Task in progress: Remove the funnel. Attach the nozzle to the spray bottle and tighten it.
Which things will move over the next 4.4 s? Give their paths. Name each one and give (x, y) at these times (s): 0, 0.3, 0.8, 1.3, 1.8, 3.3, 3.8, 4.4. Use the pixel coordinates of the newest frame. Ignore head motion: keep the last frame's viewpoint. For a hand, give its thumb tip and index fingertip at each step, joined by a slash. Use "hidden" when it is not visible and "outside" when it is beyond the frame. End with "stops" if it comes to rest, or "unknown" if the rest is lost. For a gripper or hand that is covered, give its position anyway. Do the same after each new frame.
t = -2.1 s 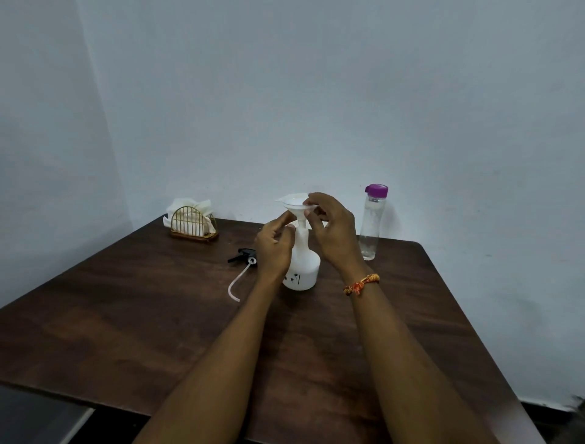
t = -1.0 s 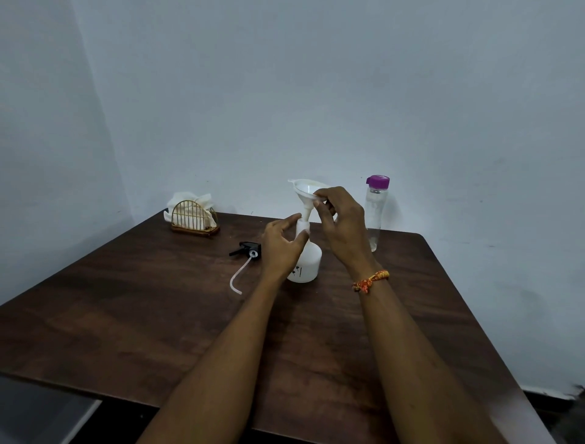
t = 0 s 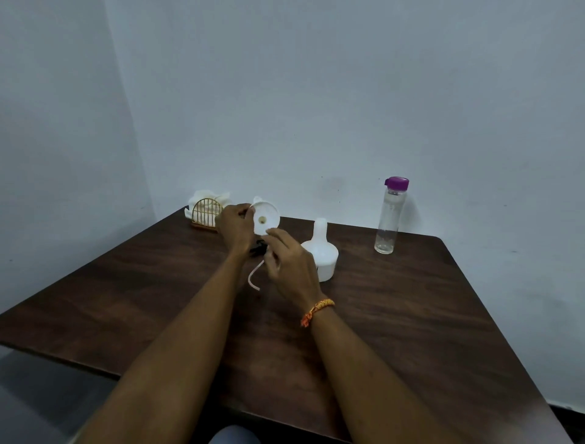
white plastic funnel: (264, 218) (254, 218) (254, 223) (246, 222) stops
black trigger spray nozzle with tube: (260, 247) (260, 247) (260, 247) (260, 247) (275, 249) (329, 126) (307, 135) (297, 157)
left hand: (252, 209)/(253, 210) (242, 210)/(243, 213) (244, 232)/(241, 232) (244, 233)/(232, 238) (275, 240)/(273, 244) (324, 231)/(319, 207) (327, 230)/(323, 214) (328, 226)/(323, 214)
right hand: (272, 249)/(266, 235) (272, 258)/(267, 249) (272, 256)/(267, 251) (273, 257)/(267, 252) (283, 265)/(279, 264) (345, 180)/(336, 176) (332, 186)/(323, 184) (330, 186)/(321, 183)

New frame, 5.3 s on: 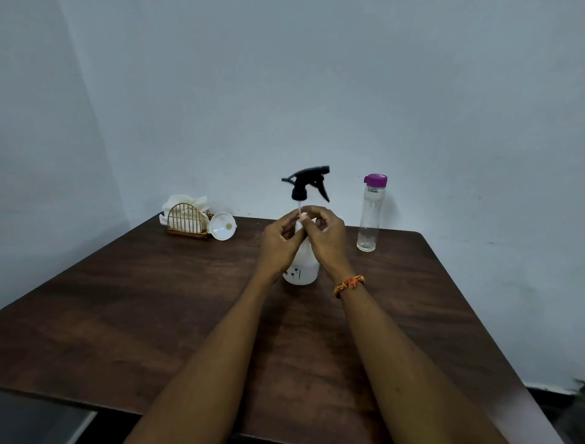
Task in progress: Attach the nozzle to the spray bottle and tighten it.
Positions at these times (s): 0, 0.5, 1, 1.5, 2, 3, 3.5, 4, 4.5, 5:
black trigger spray nozzle with tube: (307, 179) (307, 198) (309, 203) (310, 203) (314, 204) (302, 211) (299, 213) (297, 212) stops
left hand: (306, 225)/(304, 210) (304, 226)/(300, 211) (303, 221)/(307, 223) (302, 216)/(307, 223) (300, 219)/(293, 195) (302, 225)/(300, 214) (298, 222)/(298, 221) stops
right hand: (305, 219)/(302, 211) (309, 223)/(305, 212) (298, 235)/(301, 232) (300, 234)/(295, 230) (297, 235)/(293, 231) (299, 232)/(293, 230) (298, 234)/(291, 232) stops

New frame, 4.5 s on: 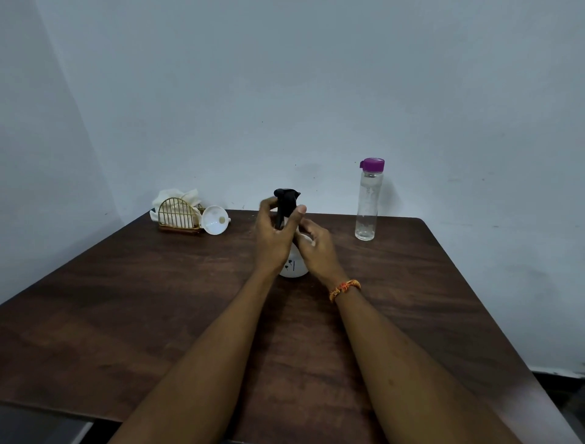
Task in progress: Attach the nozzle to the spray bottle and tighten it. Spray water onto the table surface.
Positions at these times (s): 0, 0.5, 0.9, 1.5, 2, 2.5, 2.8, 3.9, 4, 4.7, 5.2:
black trigger spray nozzle with tube: (286, 200) (284, 198) (284, 199) (282, 197) (284, 197) (287, 201) (284, 205) (297, 220) (304, 206) (314, 148) (336, 158)
white spray bottle: (293, 259) (292, 257) (292, 257) (290, 257) (291, 258) (291, 264) (289, 272) (312, 299) (310, 279) (303, 210) (331, 246)
left hand: (301, 208)/(288, 203) (292, 208)/(287, 207) (298, 214)/(296, 213) (296, 212)/(293, 207) (298, 215)/(294, 211) (298, 223)/(303, 220) (294, 229)/(301, 228) (284, 227)/(301, 230) (288, 211)/(305, 214) (289, 174)/(309, 203) (305, 220)/(329, 226)
right hand: (293, 223)/(284, 221) (290, 223)/(284, 225) (289, 225)/(285, 228) (286, 227)/(285, 232) (287, 226)/(283, 221) (287, 229)/(284, 225) (283, 242)/(280, 237) (280, 246)/(284, 234) (289, 231)/(290, 220) (298, 170)/(298, 155) (311, 182)/(319, 170)

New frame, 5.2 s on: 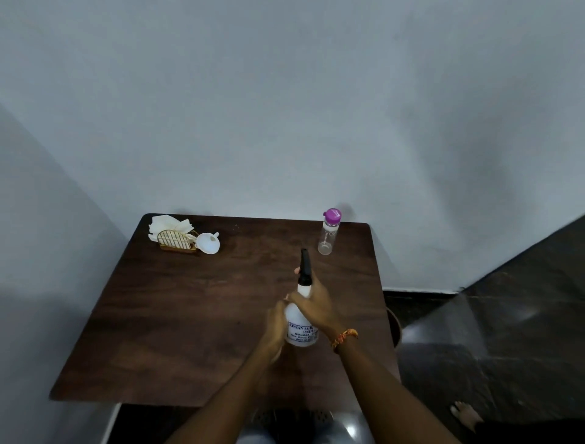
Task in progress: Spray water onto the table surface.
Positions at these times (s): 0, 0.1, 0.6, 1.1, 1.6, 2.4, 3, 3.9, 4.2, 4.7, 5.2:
black trigger spray nozzle with tube: (304, 266) (308, 278) (315, 331) (308, 328) (274, 336) (347, 347) (375, 387) (332, 333) (321, 322) (304, 325) (304, 322)
white spray bottle: (301, 324) (303, 338) (318, 397) (314, 393) (289, 400) (337, 397) (365, 443) (328, 392) (319, 380) (310, 378) (305, 376)
left hand: (285, 302)/(300, 308) (288, 316)/(301, 322) (278, 327)/(294, 348) (276, 320)/(290, 340) (234, 317)/(251, 335) (256, 313)/(267, 335) (271, 313)/(280, 337) (272, 315)/(278, 330) (287, 312)/(293, 322) (280, 304)/(287, 302) (294, 306)/(297, 304)
right hand: (289, 294)/(293, 273) (293, 307)/(295, 287) (305, 357)/(307, 366) (299, 353)/(300, 347) (270, 363)/(270, 369) (336, 367)/(333, 361) (357, 388)/(361, 396) (318, 339)/(323, 358) (306, 329)/(310, 341) (289, 331)/(295, 340) (289, 330)/(290, 332)

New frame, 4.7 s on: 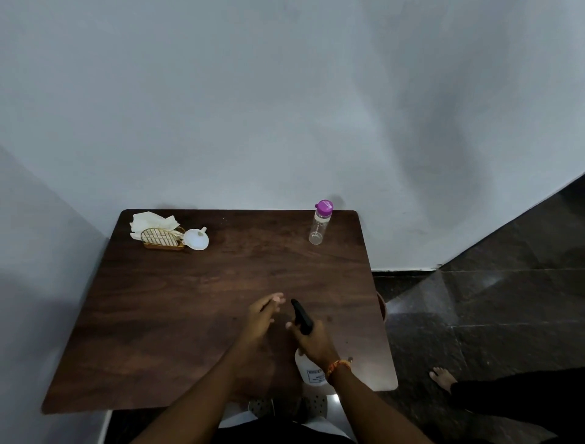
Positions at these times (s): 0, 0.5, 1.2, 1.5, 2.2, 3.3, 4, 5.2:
black trigger spray nozzle with tube: (302, 317) (302, 315) (337, 319) (320, 320) (323, 321) (327, 323) (338, 331) (302, 275)
white spray bottle: (310, 367) (306, 366) (332, 373) (320, 374) (319, 377) (325, 379) (332, 385) (296, 308)
left hand: (276, 299)/(284, 296) (291, 300)/(293, 298) (279, 303)/(283, 307) (300, 298)/(304, 310) (311, 303)/(316, 318) (321, 308)/(323, 315) (336, 311)/(333, 320) (274, 307)/(271, 295)
right hand: (288, 324)/(293, 332) (287, 323)/(289, 325) (323, 325)/(326, 340) (305, 326)/(308, 328) (311, 331)/(311, 336) (315, 333)/(316, 340) (325, 342)/(326, 349) (290, 284)/(294, 273)

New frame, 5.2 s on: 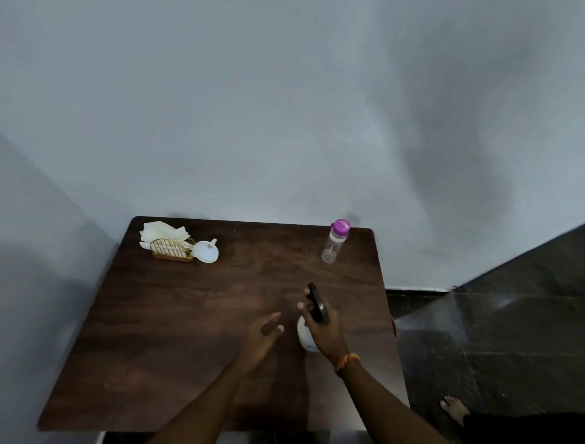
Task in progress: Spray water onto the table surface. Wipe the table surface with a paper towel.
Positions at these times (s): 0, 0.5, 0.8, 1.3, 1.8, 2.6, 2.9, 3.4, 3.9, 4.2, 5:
black trigger spray nozzle with tube: (317, 303) (286, 230) (275, 226) stops
white spray bottle: (307, 335) (277, 258) (266, 249) (269, 250) stops
white paper towel: (163, 232) (163, 232) (163, 232) (163, 232) (163, 232) (161, 226) (164, 223) (205, 257) (283, 322) (321, 328) (305, 332)
left hand: (283, 331)/(281, 317) (276, 276)/(275, 257) (267, 273)/(269, 251) (268, 276)/(265, 253) (206, 242)/(205, 239) (172, 229)/(176, 226) (158, 220)/(156, 218) (198, 247)/(203, 242) (280, 307)/(283, 302) (301, 317)/(302, 313) (304, 380)/(298, 353)
right hand: (302, 308)/(306, 296) (273, 237)/(274, 232) (264, 231)/(268, 226) (265, 250)/(280, 238) (256, 292)/(278, 271) (215, 280)/(218, 266) (211, 264)/(212, 254) (207, 251)/(205, 244) (287, 298)/(286, 309) (334, 317)/(332, 322) (304, 351)/(305, 330)

